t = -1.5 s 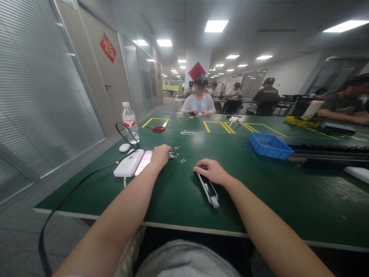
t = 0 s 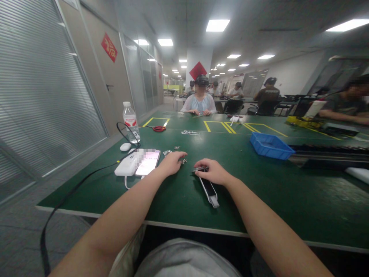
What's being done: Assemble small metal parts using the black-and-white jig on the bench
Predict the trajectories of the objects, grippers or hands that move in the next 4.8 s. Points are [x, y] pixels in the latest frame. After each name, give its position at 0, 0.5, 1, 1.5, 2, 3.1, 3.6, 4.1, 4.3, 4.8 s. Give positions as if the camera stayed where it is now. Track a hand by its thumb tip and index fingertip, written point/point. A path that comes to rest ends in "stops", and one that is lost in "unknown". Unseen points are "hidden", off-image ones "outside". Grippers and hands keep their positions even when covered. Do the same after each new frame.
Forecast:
left hand: [180, 161]/[187, 155] [183, 163]/[189, 160] [181, 162]/[188, 163] [183, 163]/[187, 164] [182, 162]/[186, 164] [181, 157]/[184, 158] [182, 163]/[185, 163] [181, 162]/[184, 164] [180, 161]/[183, 163] [174, 159]/[180, 159]

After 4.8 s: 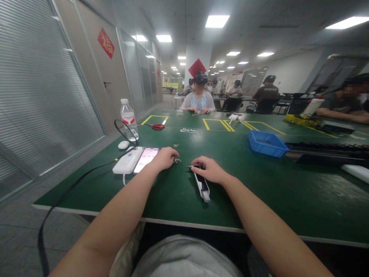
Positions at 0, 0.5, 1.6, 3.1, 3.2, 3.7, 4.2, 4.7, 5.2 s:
left hand: [173, 157]/[179, 157] [176, 161]/[179, 161] [176, 161]/[178, 161] [176, 161]/[179, 161] [178, 160]/[179, 160] [185, 165]/[186, 165] [185, 164]/[186, 164] [188, 165]/[187, 164] [190, 166]/[189, 165]

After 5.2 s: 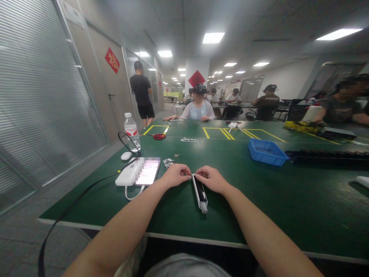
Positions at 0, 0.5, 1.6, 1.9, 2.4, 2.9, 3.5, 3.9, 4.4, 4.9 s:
small silver metal part: hidden hidden hidden hidden hidden [194, 172] [201, 174] [205, 176] [203, 176] [201, 175]
left hand: [191, 178]/[190, 177] [190, 180]/[191, 172] [179, 173]/[180, 173] [179, 173]/[180, 173] [184, 169]/[184, 169] [192, 174]/[193, 174] [191, 176]/[191, 175] [190, 179]/[192, 177] stops
right hand: [196, 176]/[196, 177] [196, 176]/[195, 177] [197, 173]/[196, 175] [196, 173]/[195, 176] [199, 170]/[197, 172] [196, 174]/[195, 174] [207, 168]/[207, 169] [207, 174]/[206, 175] [204, 175]/[204, 175] [203, 177]/[204, 177]

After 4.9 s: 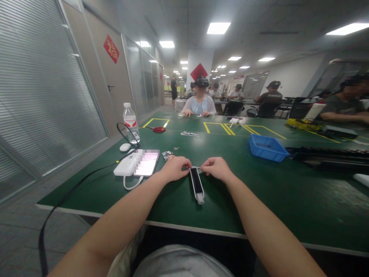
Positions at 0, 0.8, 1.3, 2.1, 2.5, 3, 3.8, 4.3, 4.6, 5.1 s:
right hand: [202, 170]/[203, 169] [201, 170]/[204, 169] [200, 169]/[202, 168] [200, 161]/[201, 167] [202, 160]/[201, 166] [203, 169]/[201, 166] [200, 169]/[201, 166] stops

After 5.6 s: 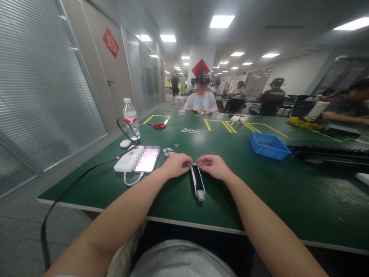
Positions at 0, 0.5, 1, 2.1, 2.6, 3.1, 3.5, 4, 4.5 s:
left hand: [189, 168]/[192, 166] [190, 169]/[193, 165] [177, 163]/[187, 156] [174, 160]/[174, 160] [175, 160]/[175, 161] [177, 158]/[178, 159] [183, 163]/[186, 161] [184, 165]/[189, 164] [184, 168]/[188, 166]

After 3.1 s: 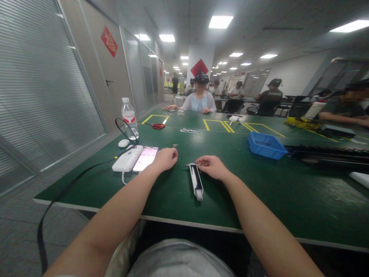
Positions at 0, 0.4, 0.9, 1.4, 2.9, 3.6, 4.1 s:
left hand: [176, 158]/[176, 159] [181, 163]/[184, 161] [182, 164]/[187, 163] [182, 167]/[187, 166] [188, 168]/[190, 165] stops

